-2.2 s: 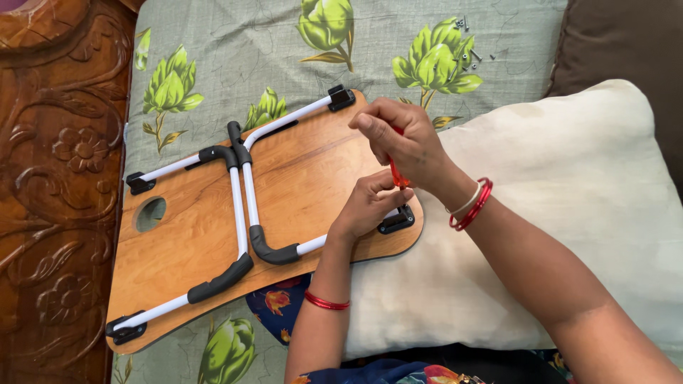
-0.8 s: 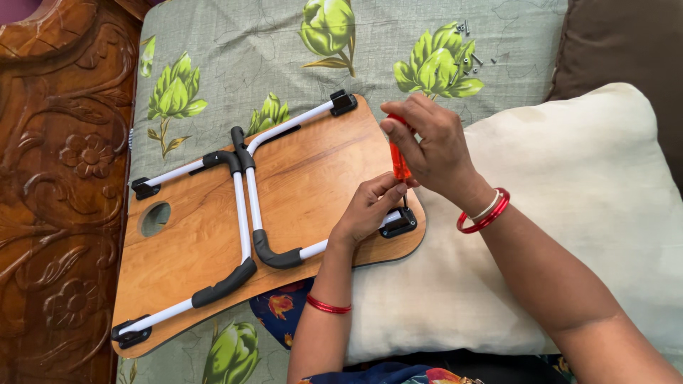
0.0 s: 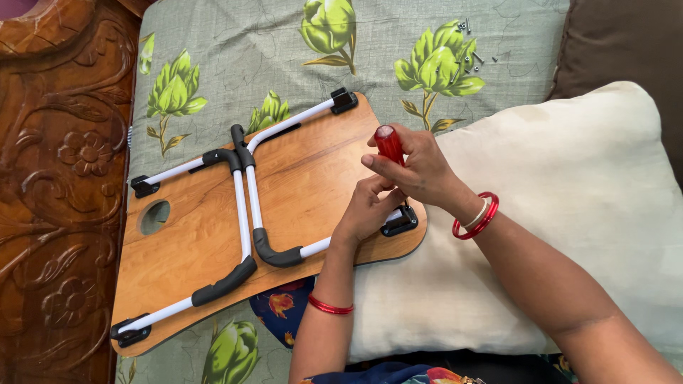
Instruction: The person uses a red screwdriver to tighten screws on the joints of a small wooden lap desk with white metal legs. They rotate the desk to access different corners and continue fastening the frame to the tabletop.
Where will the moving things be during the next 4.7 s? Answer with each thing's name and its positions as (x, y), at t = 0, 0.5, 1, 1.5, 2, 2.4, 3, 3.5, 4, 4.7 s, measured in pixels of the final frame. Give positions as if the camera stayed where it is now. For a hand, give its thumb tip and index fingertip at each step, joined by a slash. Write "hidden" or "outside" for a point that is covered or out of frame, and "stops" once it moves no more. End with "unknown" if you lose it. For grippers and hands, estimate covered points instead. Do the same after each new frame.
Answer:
red screwdriver: (394, 163) (391, 161) (389, 159) (388, 160) (389, 160) (389, 160) (388, 160) (387, 162) (388, 168) (380, 164)
right hand: (366, 159)/(376, 148) (366, 162)/(378, 155) (365, 163)/(376, 156) (364, 165)/(373, 157) (366, 163)/(374, 157) (366, 164)/(373, 157) (366, 164)/(371, 156) (366, 168)/(370, 154) (356, 165)/(356, 151) (367, 166)/(372, 137)

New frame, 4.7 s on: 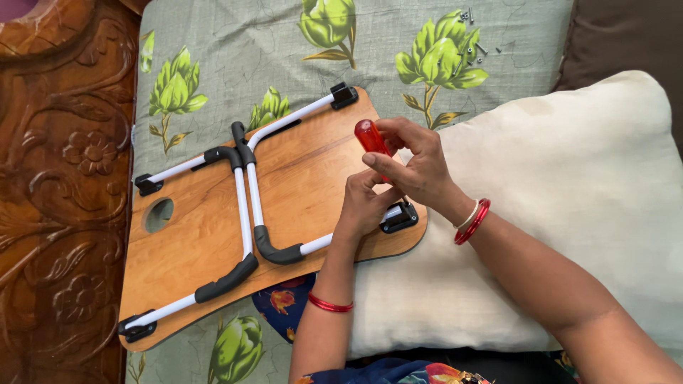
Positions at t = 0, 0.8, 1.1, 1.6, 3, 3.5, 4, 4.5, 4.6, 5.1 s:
left hand: (403, 189)/(403, 182) (401, 189)/(403, 185) (399, 190)/(398, 186) (398, 187)/(398, 183) (393, 188)/(393, 186) (388, 186)/(394, 194) (387, 190)/(391, 192) (394, 190)/(396, 189) stops
right hand: (367, 160)/(374, 130) (376, 163)/(374, 138) (368, 169)/(372, 140) (373, 168)/(373, 136) (366, 174)/(364, 148) (368, 168)/(361, 151) (364, 178)/(360, 159) (365, 174)/(368, 167) (366, 173)/(369, 167) (365, 179)/(369, 173)

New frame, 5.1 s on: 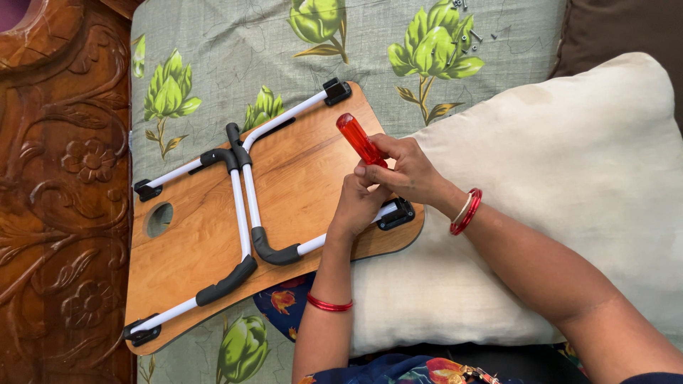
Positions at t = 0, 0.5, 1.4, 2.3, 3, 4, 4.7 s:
right hand: (360, 172)/(364, 167) (359, 173)/(359, 158) (364, 163)/(360, 140) (361, 164)/(357, 143) (362, 167)/(361, 155) (361, 170)/(359, 145) (365, 170)/(362, 148)

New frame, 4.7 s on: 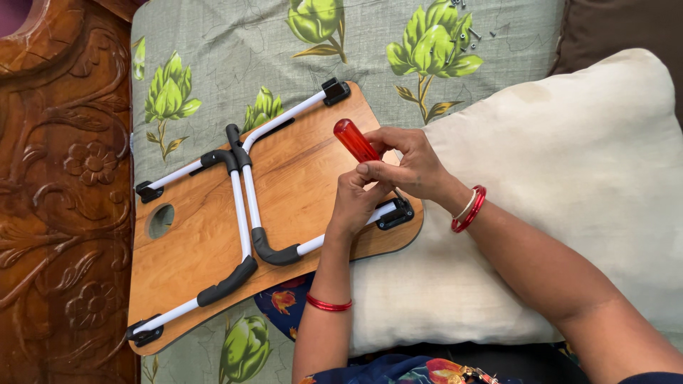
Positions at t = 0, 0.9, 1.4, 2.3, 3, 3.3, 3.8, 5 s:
red screwdriver: (368, 157) (393, 129) (387, 137) (385, 140) (378, 148) (383, 142) (383, 143) (376, 148)
right hand: (364, 167)/(361, 145) (380, 138)/(386, 123) (376, 145)/(379, 128) (373, 149)/(377, 133) (369, 161)/(371, 141) (371, 155)/(375, 136) (370, 154)/(375, 136) (367, 161)/(367, 137)

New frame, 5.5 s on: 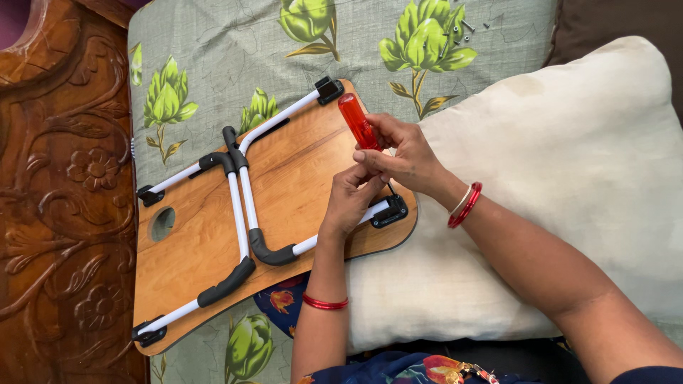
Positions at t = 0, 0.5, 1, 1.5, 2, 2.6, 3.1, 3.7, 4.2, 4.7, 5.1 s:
red screwdriver: (367, 140) (365, 143) (358, 146) (358, 149) (359, 150) (359, 151) (359, 149) stops
right hand: (358, 153)/(356, 123) (356, 160)/(353, 130) (356, 159)/(352, 139) (355, 163)/(352, 143) (356, 163)/(353, 150) (357, 166)/(354, 151) (358, 164)/(354, 151) (357, 162)/(358, 152) (357, 161)/(359, 151) (356, 159)/(358, 146) (356, 160)/(357, 145)

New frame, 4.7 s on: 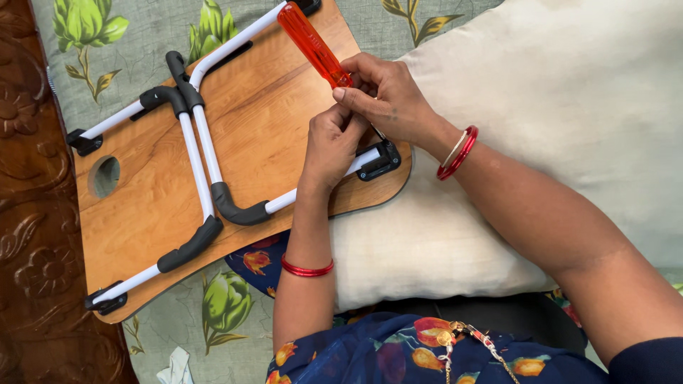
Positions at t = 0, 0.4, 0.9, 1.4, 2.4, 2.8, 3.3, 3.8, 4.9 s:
red screwdriver: (335, 75) (336, 75) (339, 87) (331, 71) (364, 66) (362, 69) stops
left hand: (367, 105)/(370, 123) (365, 104)/(369, 123) (365, 111)/(365, 128) (362, 118)/(369, 115) (361, 122)/(367, 128) (358, 119)/(366, 126) (356, 120)/(364, 128) (356, 121)/(365, 127) (363, 123)/(367, 127)
right hand: (338, 92)/(339, 74) (338, 93)/(338, 73) (346, 94)/(342, 81) (353, 98)/(335, 65) (363, 99)/(350, 78) (363, 103)/(349, 84) (362, 104)/(350, 84) (361, 103)/(348, 83) (362, 108)/(349, 89)

